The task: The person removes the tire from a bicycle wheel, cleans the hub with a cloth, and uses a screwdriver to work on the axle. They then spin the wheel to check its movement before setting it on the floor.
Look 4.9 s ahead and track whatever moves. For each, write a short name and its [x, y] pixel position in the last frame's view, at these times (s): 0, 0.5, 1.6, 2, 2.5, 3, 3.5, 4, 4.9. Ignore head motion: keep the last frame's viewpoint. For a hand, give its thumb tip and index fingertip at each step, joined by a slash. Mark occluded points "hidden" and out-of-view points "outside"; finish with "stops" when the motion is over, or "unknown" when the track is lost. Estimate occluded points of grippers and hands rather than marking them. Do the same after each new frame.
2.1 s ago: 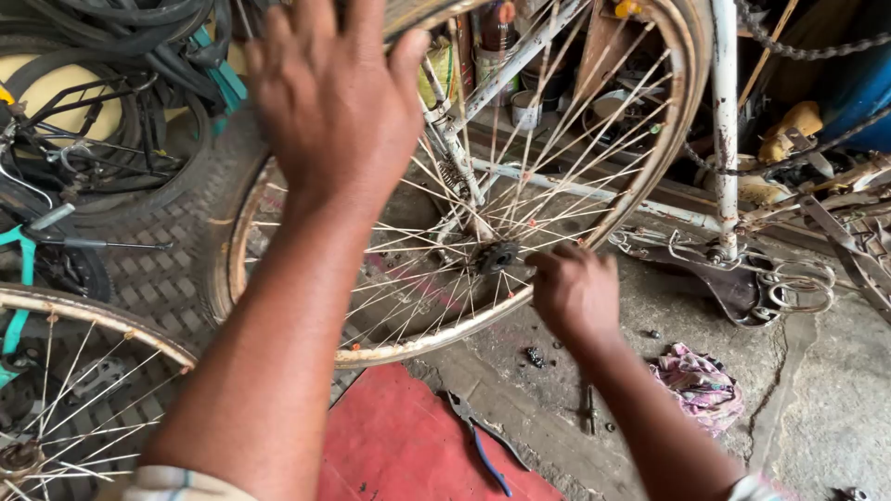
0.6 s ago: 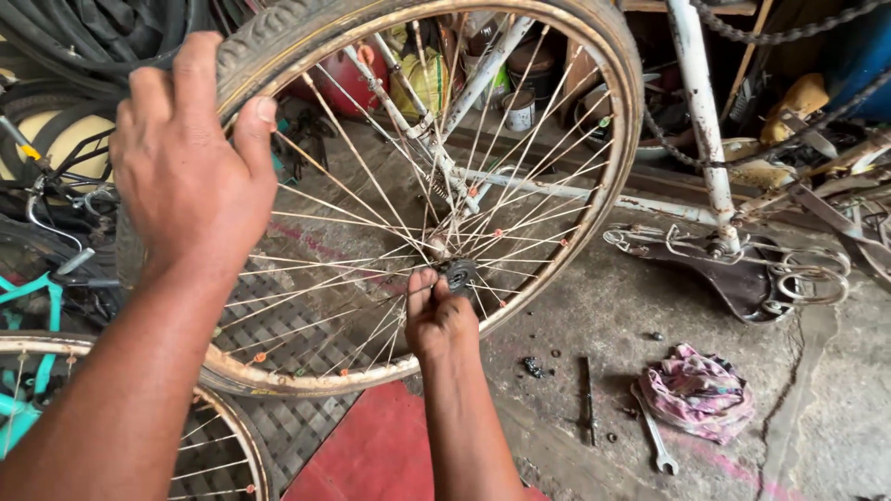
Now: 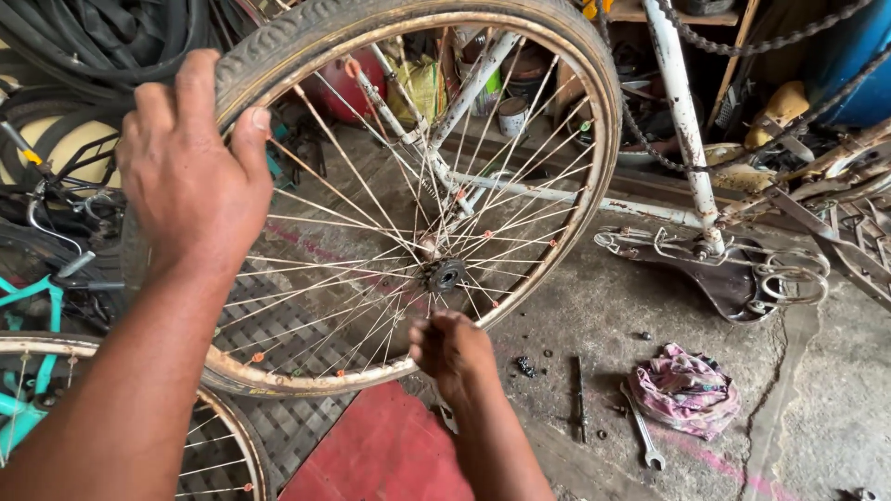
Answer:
bicycle wheel with worn tire and rusty rim: [404, 216] [399, 209] [389, 215] [394, 213] [400, 209] [376, 254] [332, 279] [361, 256] [363, 254]
thin metal spoke tool: [429, 320] [464, 282] [471, 288] [482, 284] [478, 290] [477, 296] [478, 282] [475, 274] [480, 259]
left hand: [255, 122]/[203, 63] [274, 109]/[223, 48] [279, 105]/[219, 42] [293, 103]/[238, 36] [322, 88]/[261, 11] [338, 118]/[288, 85] [306, 146]/[246, 59] [335, 126]/[280, 34] [324, 126]/[264, 25]
right hand: [444, 316]/[436, 314] [462, 285]/[458, 289] [481, 296]/[479, 288] [494, 291]/[489, 276] [479, 293]/[473, 287] [487, 300]/[482, 292] [484, 283]/[485, 275] [482, 279]/[480, 275] [495, 264]/[487, 265]

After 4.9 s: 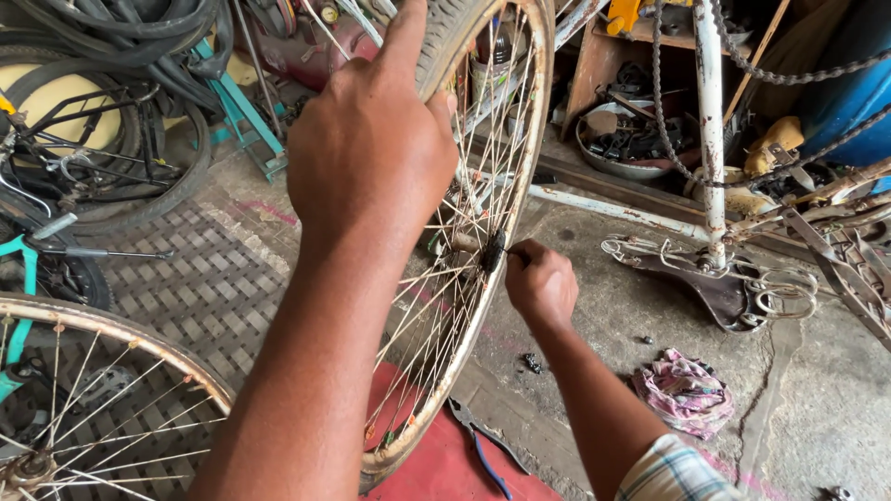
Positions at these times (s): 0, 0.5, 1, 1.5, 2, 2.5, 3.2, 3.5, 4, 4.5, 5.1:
bicycle wheel with worn tire and rusty rim: [452, 234] [452, 232] [455, 235] [453, 236] [451, 233] [441, 236] [442, 240] [436, 242] [433, 241] stops
left hand: [433, 101]/outside [440, 106]/outside [437, 108]/outside [436, 114]/[393, 1] [435, 115]/[391, 5] [422, 123]/[377, 17] [420, 132]/[380, 19] [419, 136]/[375, 23] [414, 141]/[368, 25] [405, 142]/[362, 35] [401, 146]/[359, 41]

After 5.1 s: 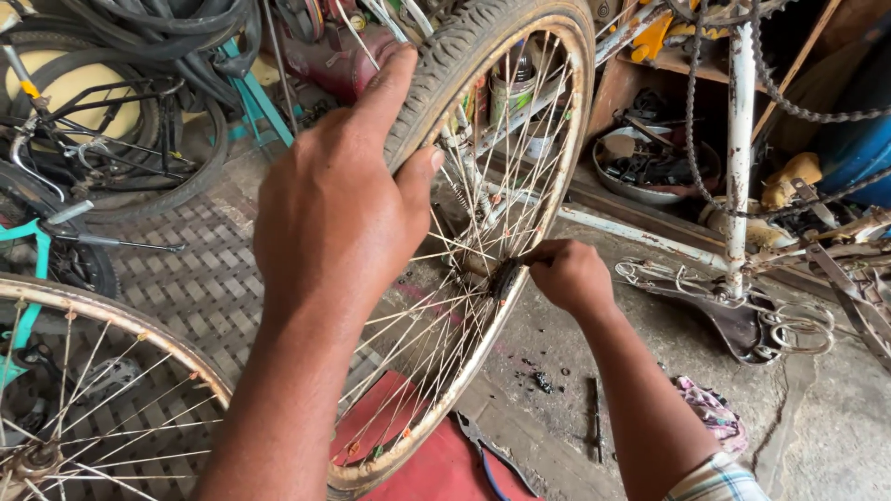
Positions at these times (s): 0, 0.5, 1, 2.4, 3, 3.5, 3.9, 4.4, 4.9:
bicycle wheel with worn tire and rusty rim: [459, 250] [458, 250] [457, 251] [467, 250] [459, 253] [456, 258] [456, 263] [449, 264] [444, 264]
thin metal spoke tool: [529, 263] [535, 265] [531, 274] [530, 278] [530, 291] [552, 261] [523, 287] [538, 254] [529, 236]
left hand: [430, 160]/[396, 52] [425, 159]/[394, 48] [421, 155]/[389, 45] [425, 153]/[395, 41] [415, 157]/[382, 48] [419, 165]/[386, 54] [411, 173]/[375, 59] [409, 182]/[369, 76] [410, 183]/[370, 73]
right hand: [545, 261]/[530, 260] [544, 262]/[537, 259] [534, 274]/[528, 268] [531, 285]/[526, 281] [531, 284]/[527, 288] [554, 273]/[550, 268] [524, 292]/[519, 288] [545, 255]/[541, 258] [541, 227]/[532, 237]

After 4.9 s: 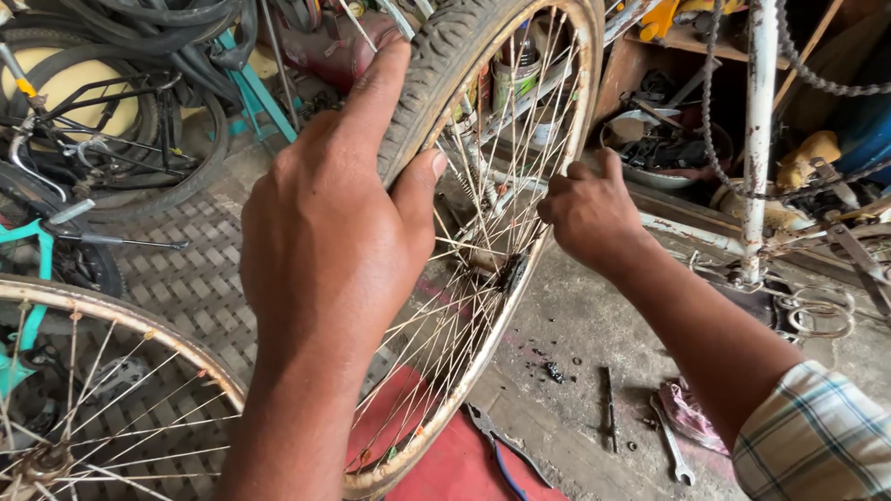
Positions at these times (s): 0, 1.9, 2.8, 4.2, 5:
bicycle wheel with worn tire and rusty rim: [466, 248] [460, 238] [443, 275] [467, 306] [365, 314]
thin metal spoke tool: [543, 223] [551, 413] [773, 135] [517, 265] [505, 289]
left hand: [431, 163]/[390, 43] [379, 152]/[354, 111] [205, 208]/[116, 120] [507, 108]/outside [243, 167]/[192, 68]
right hand: [556, 213]/[545, 224] [555, 425]/[563, 434] [788, 153]/[782, 140] [540, 259]/[534, 264] [544, 277]/[531, 276]

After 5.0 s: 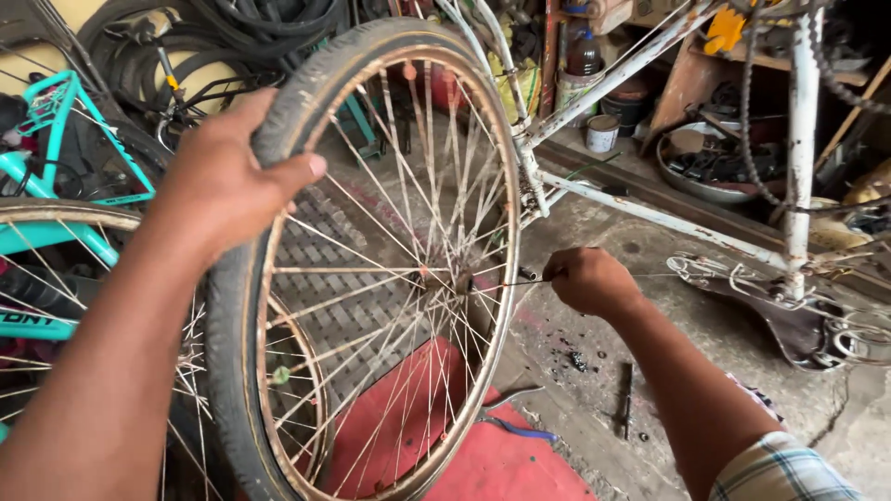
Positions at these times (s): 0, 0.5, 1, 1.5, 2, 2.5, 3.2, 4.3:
bicycle wheel with worn tire and rusty rim: [390, 271] [480, 245] [509, 222] [516, 213] stops
thin metal spoke tool: [522, 283] [567, 284] [569, 282] [547, 271] [549, 284] [494, 302] [493, 306] hidden
left hand: [320, 165]/[298, 103] [434, 136]/[384, 102] [503, 109]/[467, 63] [522, 86]/[500, 25] [511, 87]/[488, 23] [493, 93]/[461, 30] [482, 96]/[449, 45] [498, 98]/[468, 36]
right hand: [557, 275]/[547, 274] [584, 278]/[581, 276] [589, 274]/[579, 282] [564, 264]/[550, 266] [557, 288]/[548, 289] [500, 304]/[499, 299] [506, 303]/[495, 303] [558, 277]/[559, 292]

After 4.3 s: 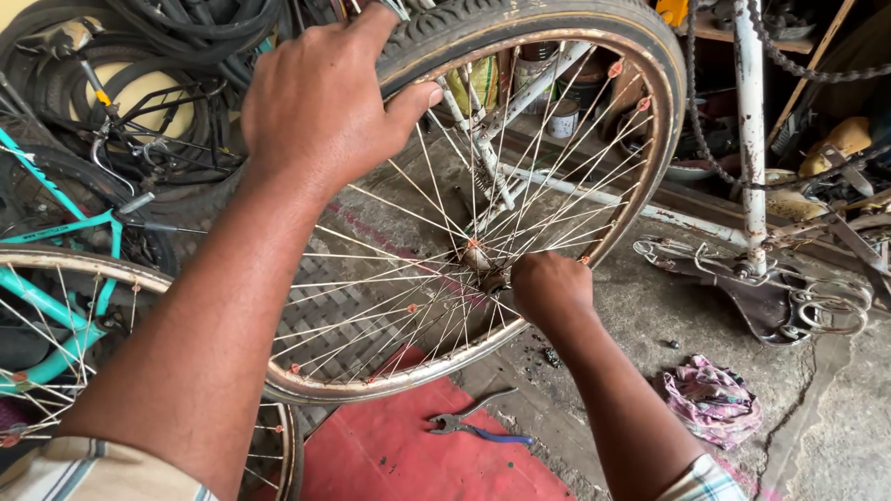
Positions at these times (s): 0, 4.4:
left hand: [432, 92]/[389, 21] [471, 55]/[416, 28]
right hand: [529, 280]/[531, 295] [626, 419]/[633, 413]

